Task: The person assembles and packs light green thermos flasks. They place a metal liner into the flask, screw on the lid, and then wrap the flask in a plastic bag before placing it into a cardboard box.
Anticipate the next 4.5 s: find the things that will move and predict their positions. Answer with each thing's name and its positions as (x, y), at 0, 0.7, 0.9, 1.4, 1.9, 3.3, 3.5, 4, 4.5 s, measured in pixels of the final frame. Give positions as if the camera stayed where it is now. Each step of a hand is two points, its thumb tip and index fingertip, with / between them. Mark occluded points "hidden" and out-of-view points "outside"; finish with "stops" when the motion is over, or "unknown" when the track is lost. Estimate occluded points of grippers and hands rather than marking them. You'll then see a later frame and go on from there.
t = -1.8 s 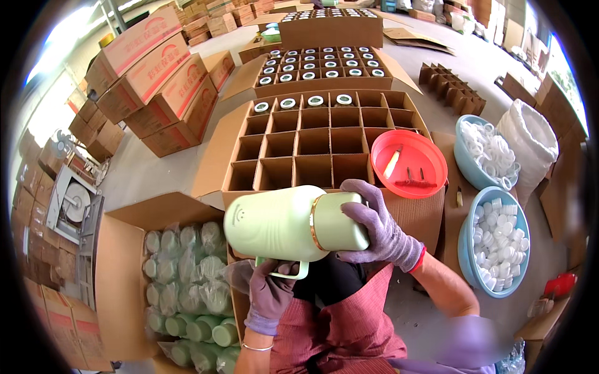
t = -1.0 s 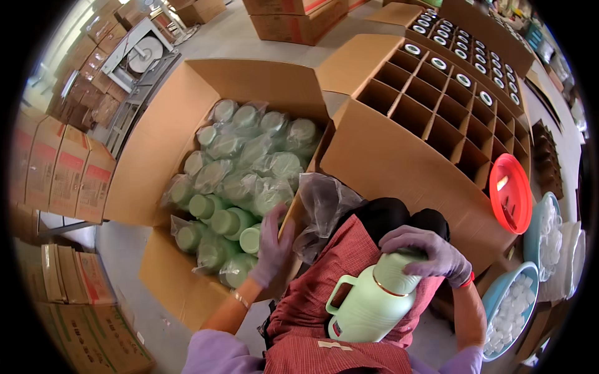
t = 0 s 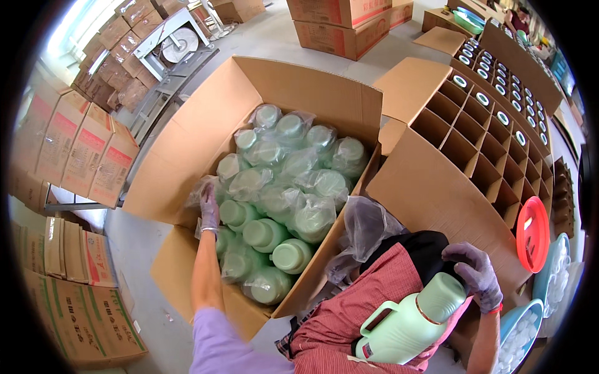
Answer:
light green thermos flask: (410, 323) (413, 326) (410, 326) (410, 326) (410, 326) (329, 324) (253, 264) (190, 216) (203, 218)
clear plastic bag: (201, 192) (210, 186) (214, 170) (337, 97) (455, 183) (317, 322) (253, 270) (184, 217) (199, 215)
left hand: (199, 193)/(200, 187) (224, 193)/(225, 194) (214, 185)/(222, 176) (227, 57)/(251, 41) (401, 194)/(403, 179) (301, 324)/(304, 301) (247, 292)/(253, 279) (210, 212)/(205, 221) (273, 258)/(273, 249)
right hand: (455, 267)/(446, 252) (458, 269)/(454, 253) (455, 260)/(452, 246) (388, 162)/(409, 115) (474, 225)/(481, 223) (388, 358)/(392, 354) (333, 293)/(322, 280) (382, 292)/(378, 278) (377, 290)/(374, 276)

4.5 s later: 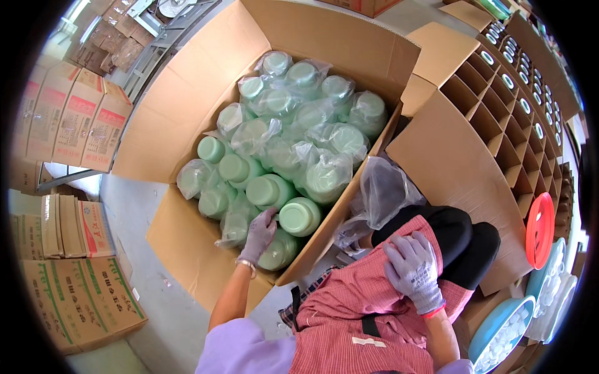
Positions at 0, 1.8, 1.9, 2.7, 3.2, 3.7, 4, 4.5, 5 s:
light green thermos flask: (299, 217) (453, 311) (453, 309) (536, 259) (531, 200) (534, 200) (534, 195) (537, 209) (529, 212)
light green cup lid: (295, 218) (537, 227) (548, 227) (554, 247) stops
small knife with cream handle: (540, 218) (540, 218) (540, 216) (559, 183) (477, 279) (467, 270) (455, 265) (453, 323) (460, 321)
left hand: (274, 221)/(274, 211) (470, 284)/(460, 226) (467, 287)/(458, 232) (495, 299)/(546, 226) (479, 252)/(514, 237) (473, 251)/(495, 254) (465, 250)/(487, 258) (478, 240)/(497, 252) (473, 239)/(496, 242)
right hand: (391, 262)/(390, 246) (513, 240)/(535, 232) (528, 230)/(546, 232) (554, 202)/(558, 198) (480, 301)/(491, 284) (468, 291)/(473, 282) (458, 288)/(455, 279) (475, 285)/(446, 305) (462, 319)/(455, 313)

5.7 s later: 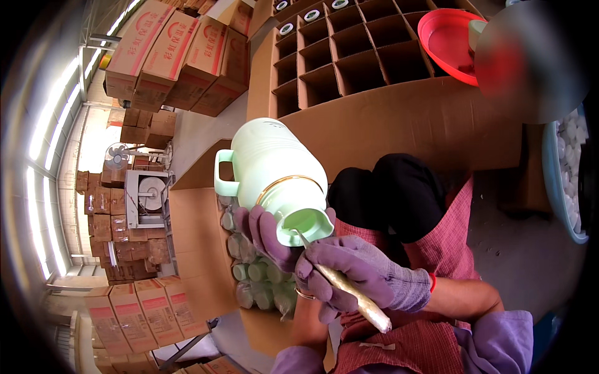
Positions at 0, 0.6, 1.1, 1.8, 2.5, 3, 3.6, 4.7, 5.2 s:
light green thermos flask: (279, 178) (292, 178) (307, 175) (389, 232) (401, 265) (408, 263) (409, 240) stops
small knife with cream handle: (348, 288) (362, 297) (354, 183) (439, 44) stops
round green flask base with black centre: hidden hidden hidden (358, 211) (365, 237) (368, 235) (337, 123) (373, 52) (373, 52)
shiny silver flask liner: (340, 4) (340, 4) (340, 4) (340, 4) (340, 4) (340, 4) (340, 4) outside (278, 119)
left hand: (329, 209)/(272, 211) (344, 212)/(289, 211) (337, 203)/(277, 187) (307, 244)/(324, 217) (312, 239)/(333, 228) (330, 276)/(335, 231) (356, 164)/(351, 134) (321, 84)/(305, 71) (279, 131)/(308, 108)
right hand: (316, 255)/(305, 276) (310, 262)/(312, 252) (372, 200)/(385, 199) (356, 253)/(361, 238) (409, 241)/(404, 229) (422, 228)/(415, 196) (350, 134)/(341, 102) outside (350, 155)/(328, 110)

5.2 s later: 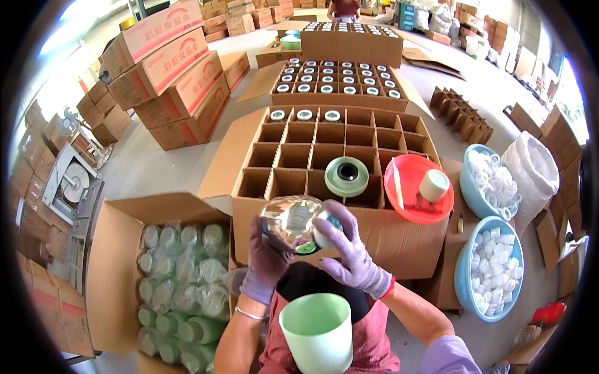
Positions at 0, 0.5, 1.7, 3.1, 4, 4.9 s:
light green thermos flask: (317, 335) (298, 357) (262, 320) (313, 347) (358, 361) (326, 295)
round green flask base with black centre: (346, 176) (346, 176) (346, 176) (316, 317) (396, 343) (388, 294)
shiny silver flask liner: (296, 224) (251, 328) hidden hidden hidden hidden
left hand: (256, 216)/(284, 206) (246, 342)/(244, 307) (241, 319)/(237, 299) (311, 345)/(316, 318) (336, 344)/(343, 342) (328, 321)/(332, 309)
right hand: (320, 259)/(317, 224) outside/(355, 358) (337, 363)/(335, 325) (327, 283)/(318, 276) (387, 360)/(383, 330) (393, 279)/(369, 267)

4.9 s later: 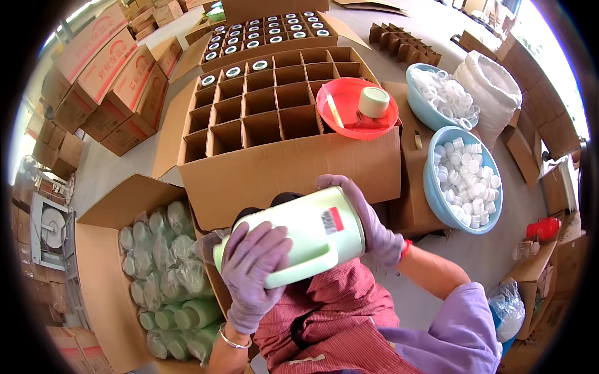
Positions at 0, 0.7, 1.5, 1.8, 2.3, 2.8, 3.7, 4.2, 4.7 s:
light green thermos flask: (295, 238) (282, 227) (221, 258) (248, 251) (246, 253) (241, 253) (244, 253) (246, 265) (302, 302)
round green flask base with black centre: (354, 221) (327, 209) (227, 229) (262, 229) (256, 226) (248, 223) (252, 224) (269, 252) (307, 267)
white plastic stopper: hidden hidden hidden hidden (365, 157) (323, 158) (339, 89) stops
red-handled two-prong wrench: (366, 124) (366, 124) (366, 124) (366, 124) (366, 124) (366, 124) (360, 111) (297, 227) (311, 249)
left hand: (279, 253)/(279, 239) (248, 235)/(246, 225) (190, 256)/(198, 247) (204, 254)/(204, 237) (212, 255)/(209, 240) (203, 255)/(205, 245) (210, 250)/(211, 240) (225, 250)/(225, 243) (265, 296)/(265, 284)
right hand: (338, 193)/(314, 189) (315, 206)/(297, 173) (440, 151)/(443, 151) (449, 175)/(448, 167) (370, 139)/(360, 149) (322, 140)/(323, 141) (353, 126)/(351, 119) (300, 244)/(295, 241) (316, 257)/(307, 242)

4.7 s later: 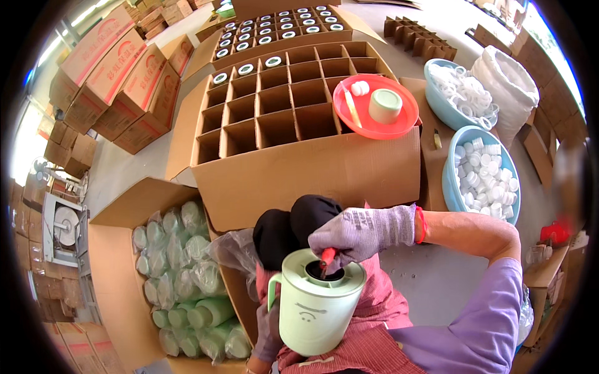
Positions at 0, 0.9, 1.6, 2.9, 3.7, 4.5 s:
light green thermos flask: (316, 307) (250, 230) (232, 209) (329, 283) (328, 308) (326, 296)
light green cup lid: (385, 106) (385, 106) (385, 106) (290, 247) (290, 297) (288, 267)
round green flask base with black centre: (323, 272) (196, 203) (170, 224) hidden hidden hidden
white plastic stopper: (360, 88) (356, 86) (300, 170) hidden hidden hidden
red-handled two-prong wrench: (328, 257) (382, 127) stops
left hand: (279, 300)/(279, 288) (236, 260)/(243, 248) (243, 249)/(242, 237) (297, 301)/(289, 286) (288, 305)/(288, 288) (250, 233)/(257, 229)
right hand: (332, 266)/(324, 251) (360, 91)/(358, 86) (299, 178)/(303, 170) (292, 247)/(278, 230) (306, 311)/(277, 299) (257, 225)/(262, 214)

